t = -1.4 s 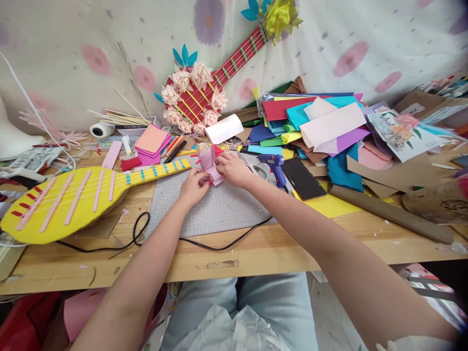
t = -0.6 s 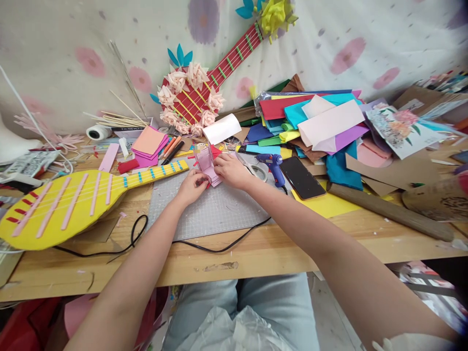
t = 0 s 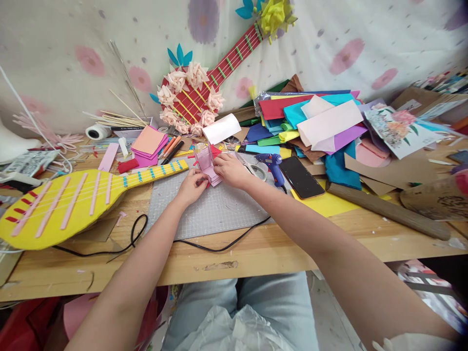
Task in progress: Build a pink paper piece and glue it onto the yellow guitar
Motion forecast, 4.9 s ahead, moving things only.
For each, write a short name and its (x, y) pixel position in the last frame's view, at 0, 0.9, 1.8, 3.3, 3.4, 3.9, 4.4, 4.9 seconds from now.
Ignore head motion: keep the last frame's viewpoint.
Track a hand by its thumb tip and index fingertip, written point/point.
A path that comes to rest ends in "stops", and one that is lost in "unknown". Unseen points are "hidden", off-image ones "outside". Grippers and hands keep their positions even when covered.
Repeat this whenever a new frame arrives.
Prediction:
yellow paper guitar: (75, 204) (75, 204) (75, 204) (73, 204) (72, 204) (50, 203) (59, 207) (76, 212)
left hand: (208, 181)/(210, 180) (207, 183)/(210, 180) (200, 184)/(205, 173) (173, 178)/(165, 163) (169, 175)/(163, 161) (157, 162)/(148, 147) (164, 188)/(163, 172) (180, 194)/(178, 179)
right hand: (215, 173)/(216, 174) (215, 172)/(216, 173) (219, 171)/(214, 169) (236, 181)/(233, 173) (231, 183)/(229, 170) (214, 192)/(213, 175) (218, 170)/(225, 158) (217, 170)/(222, 165)

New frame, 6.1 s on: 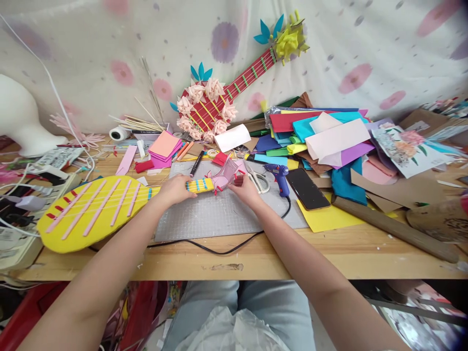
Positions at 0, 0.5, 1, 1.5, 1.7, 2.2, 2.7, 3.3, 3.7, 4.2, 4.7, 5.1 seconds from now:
yellow paper guitar: (105, 209) (104, 210) (103, 216) (106, 216) (106, 217) (107, 217) (111, 218) (112, 220) (116, 221) (120, 221) stops
folded pink paper piece with red pegs: (226, 175) (226, 174) (226, 173) (229, 172) (230, 171) (231, 171) (232, 168) (233, 166) (232, 166) (235, 166) (237, 170) (236, 170)
left hand: (196, 196)/(192, 182) (197, 195)/(192, 180) (200, 195)/(195, 183) (202, 193)/(196, 180) (204, 194)/(196, 181) (204, 193)/(196, 181) (207, 194)/(200, 182) (211, 193)/(202, 183) (212, 194)/(203, 183) (214, 192)/(205, 182) (216, 189)/(208, 178) (218, 191)/(209, 182)
right hand: (229, 186)/(235, 180) (217, 190)/(222, 181) (223, 187)/(223, 191) (223, 187)/(224, 187) (222, 185)/(224, 179) (227, 185)/(226, 187) (220, 182)/(225, 175) (227, 180)/(226, 180) (226, 182)/(226, 182) (226, 182)/(227, 182) (242, 182)/(244, 173) (243, 180)/(240, 175)

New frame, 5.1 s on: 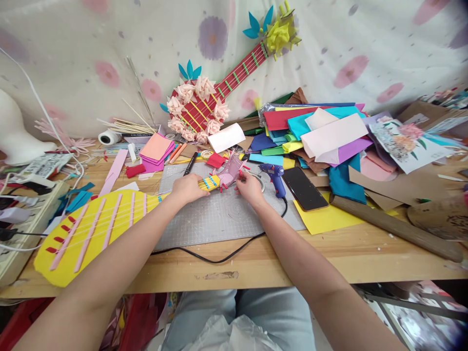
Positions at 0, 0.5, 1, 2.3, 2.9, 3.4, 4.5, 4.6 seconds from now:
left hand: (212, 194)/(202, 185) (202, 171)/(212, 162) (209, 181)/(218, 169) (209, 194)/(202, 180) (210, 191)/(204, 180) (209, 192)/(202, 184) (209, 191)/(203, 181) (210, 190)/(204, 180)
right hand: (237, 182)/(234, 177) (229, 184)/(232, 188) (222, 188)/(224, 193) (239, 177)/(239, 170) (238, 178)/(235, 175) (237, 179)/(234, 176) (224, 188)/(222, 183) (224, 188)/(223, 183)

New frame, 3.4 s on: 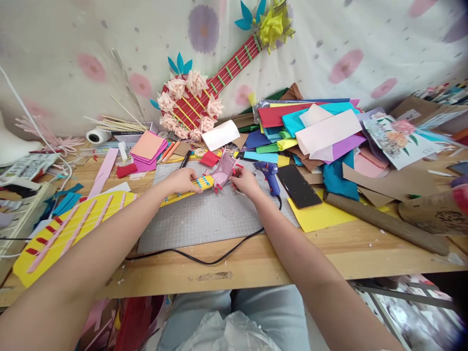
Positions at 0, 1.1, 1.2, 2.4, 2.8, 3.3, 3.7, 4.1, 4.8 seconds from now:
yellow paper guitar: (91, 226) (96, 226) (99, 227) (105, 228) (93, 236) (87, 238) (105, 208) (112, 194) (109, 195)
folded pink paper piece with red pegs: (224, 170) (223, 163) (223, 165) (226, 168) (220, 173) (217, 176) (223, 175) stops
left hand: (202, 192)/(196, 183) (202, 190)/(197, 180) (204, 189)/(198, 179) (219, 181)/(211, 165) (210, 187)/(204, 166) (196, 195)/(191, 184) (197, 191)/(197, 178) stops
right hand: (231, 178)/(229, 175) (218, 187)/(217, 182) (218, 188)/(217, 182) (228, 184)/(231, 171) (226, 188)/(225, 177) (223, 186)/(221, 185) (227, 187)/(227, 186) stops

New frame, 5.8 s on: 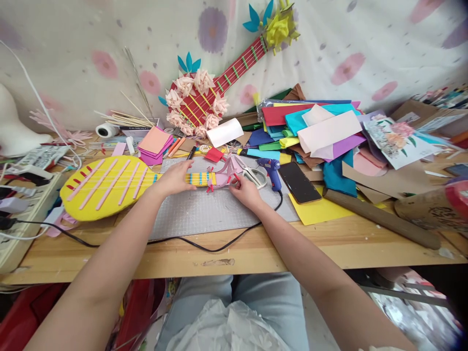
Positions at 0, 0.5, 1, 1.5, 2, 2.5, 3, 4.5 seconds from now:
yellow paper guitar: (119, 185) (117, 187) (114, 187) (113, 188) (112, 188) (110, 189) (103, 191) (104, 191)
folded pink paper piece with red pegs: (226, 173) (225, 172) (221, 172) (221, 173) (222, 172) (220, 172) (215, 173) (211, 177)
white-handled scissors: (255, 176) (255, 176) (255, 176) (255, 176) (253, 175) (246, 186) (241, 191) (241, 191)
small pink paper rectangle: hidden hidden (235, 164) (235, 164) (235, 164) (235, 164) (232, 163) (207, 174)
left hand: (197, 189)/(196, 162) (196, 185)/(196, 168) (195, 187)/(196, 173) (195, 186)/(196, 173) (208, 193)/(205, 165) (207, 186)/(207, 165) (202, 186)/(200, 165) (202, 186)/(201, 168)
right hand: (230, 187)/(232, 184) (222, 186)/(228, 182) (221, 186)/(227, 181) (225, 188)/(228, 182) (242, 177)/(243, 168) (242, 186)/(242, 178) (232, 172)/(240, 160) (213, 178)/(210, 175)

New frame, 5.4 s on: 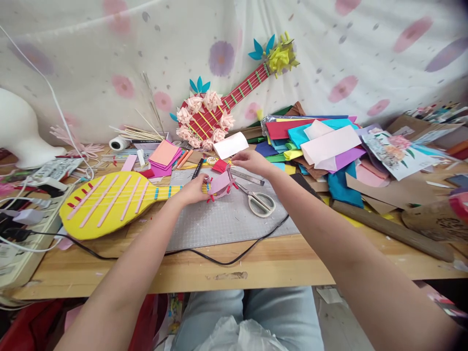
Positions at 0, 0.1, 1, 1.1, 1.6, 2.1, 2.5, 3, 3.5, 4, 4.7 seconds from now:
small pink paper rectangle: (219, 181) (219, 181) (216, 175) (222, 157) (249, 174) stops
left hand: (212, 197)/(210, 179) (212, 197)/(210, 179) (209, 197)/(210, 180) (209, 197)/(209, 179) (208, 197)/(207, 178) (215, 195)/(210, 174) (214, 195)/(210, 176) (200, 181)/(209, 168) (196, 189)/(210, 171) (198, 191)/(211, 175) (198, 188)/(210, 170)
right hand: (232, 162)/(231, 162) (231, 166)/(232, 167) (219, 176)/(215, 168) (226, 166)/(223, 153) (230, 196)/(227, 175) (229, 190)/(227, 181) (227, 190)/(226, 182) (236, 193)/(236, 189) (223, 204)/(218, 193) (217, 202)/(208, 188) (217, 199)/(208, 187)

